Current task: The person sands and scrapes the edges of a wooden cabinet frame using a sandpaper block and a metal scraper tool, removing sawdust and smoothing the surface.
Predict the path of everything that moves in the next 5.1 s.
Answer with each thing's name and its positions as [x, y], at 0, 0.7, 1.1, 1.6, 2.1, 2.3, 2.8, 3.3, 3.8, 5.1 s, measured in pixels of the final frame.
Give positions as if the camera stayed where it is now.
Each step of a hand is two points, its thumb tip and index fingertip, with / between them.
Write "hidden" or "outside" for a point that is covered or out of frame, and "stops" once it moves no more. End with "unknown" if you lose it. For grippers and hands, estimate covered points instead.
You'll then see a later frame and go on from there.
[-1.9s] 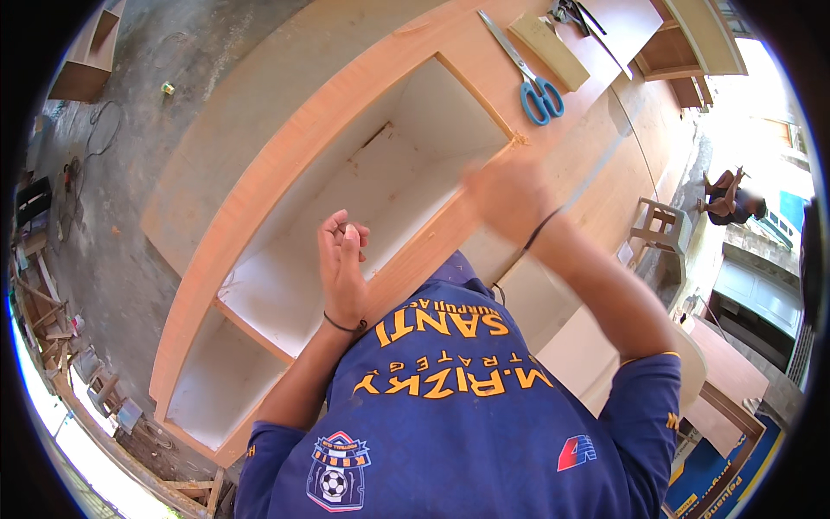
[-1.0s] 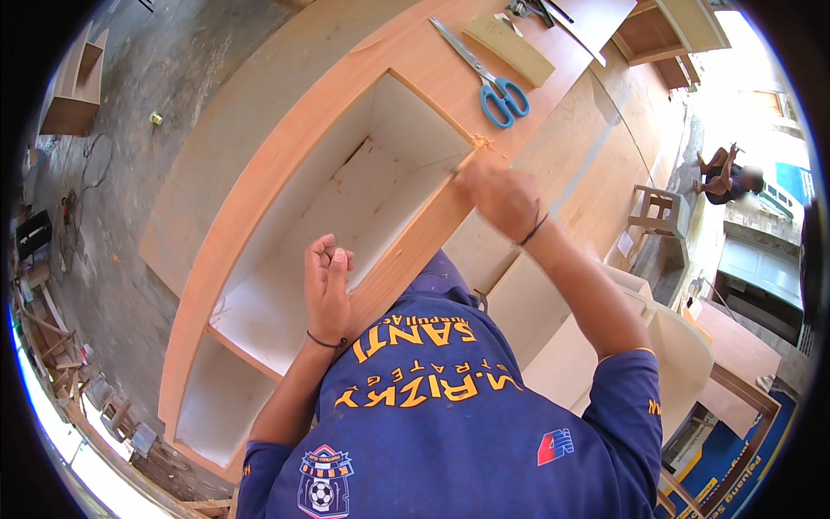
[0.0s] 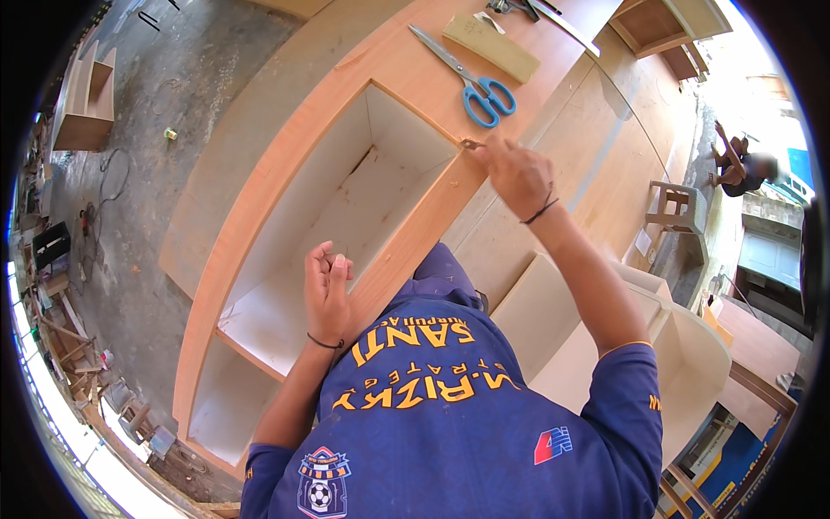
metal scraper blade: [473, 145] [457, 155] [466, 146] [459, 161] [462, 147] [460, 149] [464, 141] [530, 164] [542, 159] [395, 236]
left hand: [338, 260]/[334, 245] [334, 261]/[329, 247] [335, 262]/[327, 247] [337, 260]/[322, 247] [346, 258]/[326, 248] [346, 258]/[326, 248] [373, 238]/[358, 236] [456, 146]/[435, 163] [437, 146]/[414, 134] [379, 282]/[377, 272]
right hand: [479, 151]/[495, 154] [472, 161]/[478, 161] [478, 152]/[488, 154] [470, 168]/[481, 169] [474, 153]/[481, 154] [473, 153]/[477, 153] [479, 144]/[486, 145] [534, 175]/[535, 181] [545, 170]/[542, 175] [422, 243]/[424, 238]

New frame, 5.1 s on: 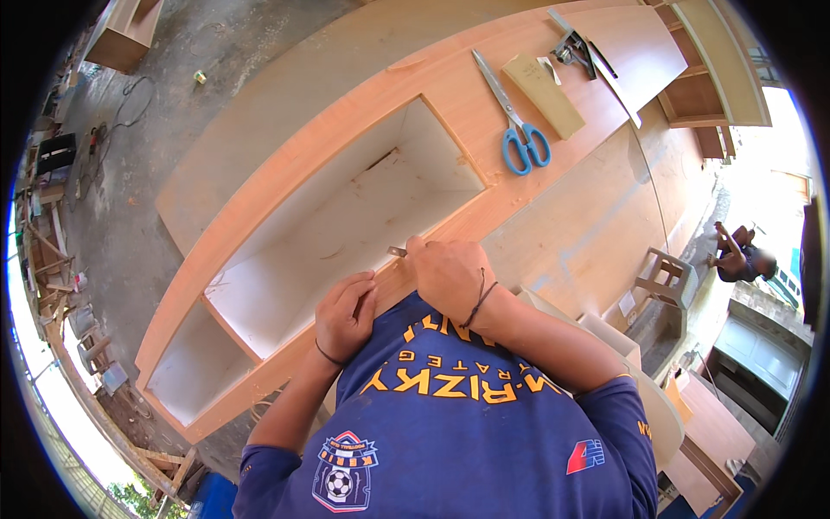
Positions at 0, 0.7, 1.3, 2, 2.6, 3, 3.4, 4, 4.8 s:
metal scraper blade: [399, 252] [515, 186] [516, 144] [540, 110] [459, 127] [437, 115] [415, 103] [430, 121] [413, 105]
left hand: [374, 291]/[374, 282] [390, 285]/[386, 268] [466, 151]/[432, 126] [460, 168]/[421, 160] [319, 264]/[307, 267] [322, 245]/[316, 259] [321, 244]/[316, 258] [323, 243]/[324, 257] [322, 242]/[323, 258]
right hand: [424, 265]/[427, 261] [529, 191]/[535, 192] [519, 152]/[508, 154] [552, 122]/[543, 119] [477, 121]/[467, 121] [446, 108]/[427, 116] [441, 96]/[419, 105] [450, 113]/[429, 121] [448, 110]/[426, 116]

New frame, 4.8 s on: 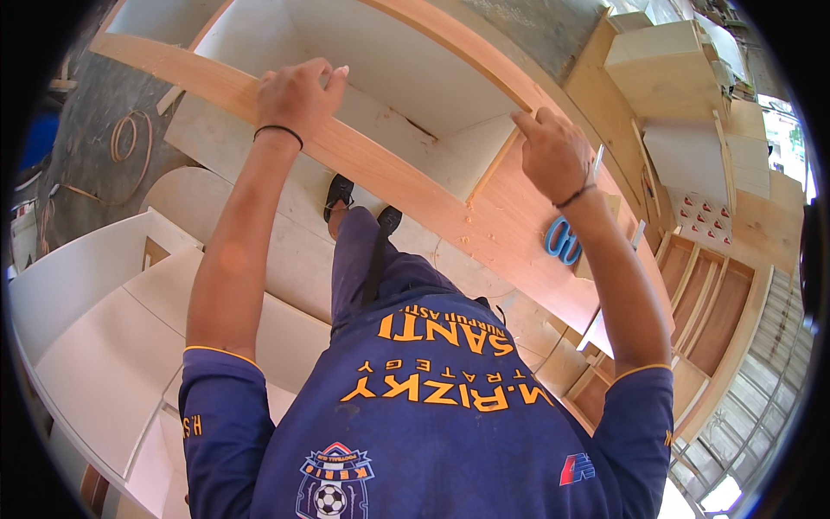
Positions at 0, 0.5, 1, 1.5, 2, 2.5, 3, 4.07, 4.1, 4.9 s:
metal scraper blade: [516, 117] [514, 130] [479, 167] hidden hidden hidden hidden hidden hidden [506, 138]
right hand: [524, 150]/[509, 133] [524, 147]/[512, 132] [499, 184]/[479, 164] [484, 203]/[470, 179] [473, 229]/[458, 204] [484, 216]/[470, 190] [495, 197]/[480, 179] [508, 176]/[493, 159] [499, 189]/[483, 172] [520, 155]/[503, 139]

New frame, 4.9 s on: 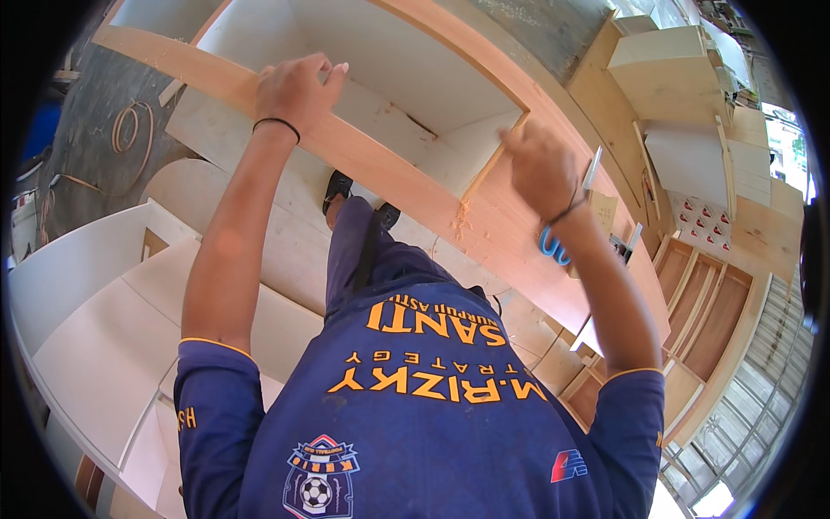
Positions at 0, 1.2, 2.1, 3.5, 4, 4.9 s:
metal scraper blade: [503, 135] [497, 150] [451, 196] [454, 194] [508, 101] [498, 144]
right hand: [517, 152]/[500, 135] [511, 169]/[494, 151] [478, 216]/[454, 197] [477, 220]/[458, 195] [533, 116]/[510, 101] [517, 163]/[492, 143]

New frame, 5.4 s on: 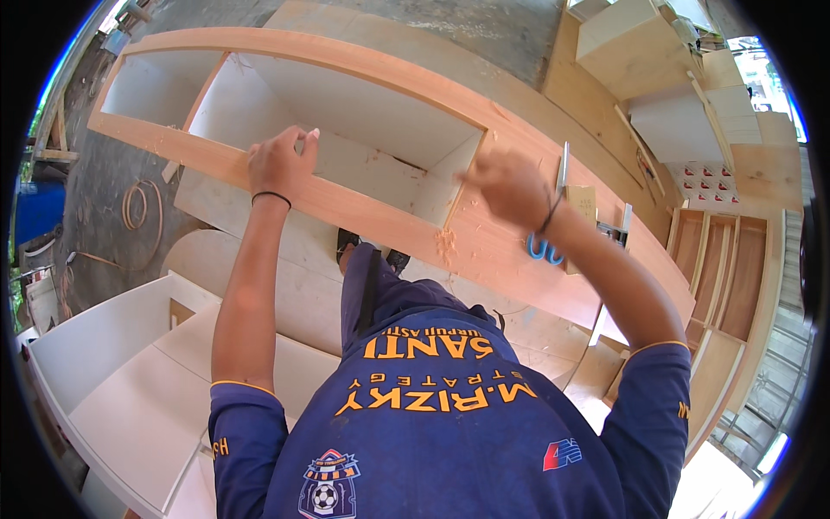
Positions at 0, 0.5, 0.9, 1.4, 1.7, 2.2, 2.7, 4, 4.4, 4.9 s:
metal scraper blade: [463, 176] [458, 188] [472, 172] [490, 128] [475, 168] [492, 131] [488, 136] hidden hidden hidden
right hand: [488, 184]/[462, 176] [484, 195]/[460, 192] [495, 179]/[473, 176] [505, 138]/[495, 134] [495, 177]/[484, 172] [510, 141]/[498, 132] [504, 143]/[500, 140] [507, 133]/[498, 134] [495, 157]/[488, 158] [508, 133]/[498, 133]

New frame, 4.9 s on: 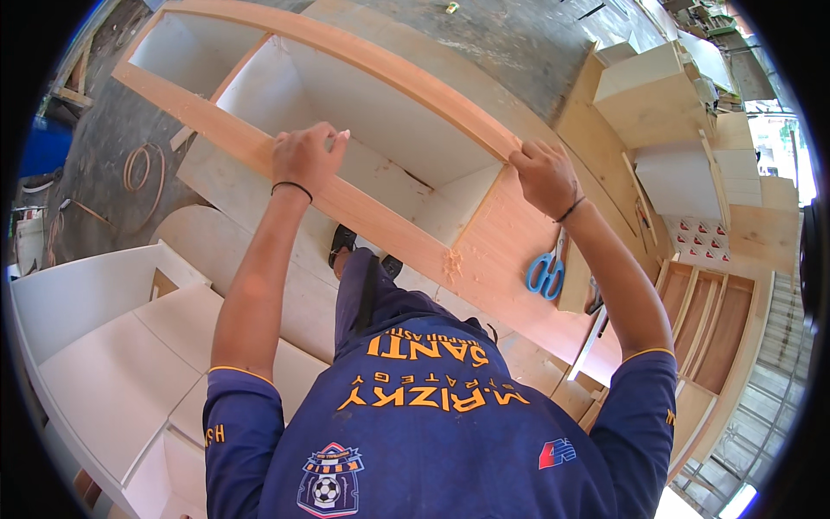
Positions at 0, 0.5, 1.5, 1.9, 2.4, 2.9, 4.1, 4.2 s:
metal scraper blade: hidden [501, 170] [552, 282] [532, 285] [471, 320] [459, 313] [520, 182] [521, 181]
left hand: [345, 133]/[330, 143] [344, 133]/[329, 143] [463, 164]/[492, 150] [469, 174]/[501, 166] [423, 263]/[423, 254] [449, 265]/[438, 260] [294, 67]/[297, 44] [294, 66]/[296, 43]
right hand: [526, 168]/[517, 167] [518, 182]/[511, 177] [543, 295]/[554, 273] [513, 296]/[536, 279] [446, 321]/[469, 317] [431, 307]/[449, 305] [505, 196]/[512, 191] [505, 193]/[513, 188]

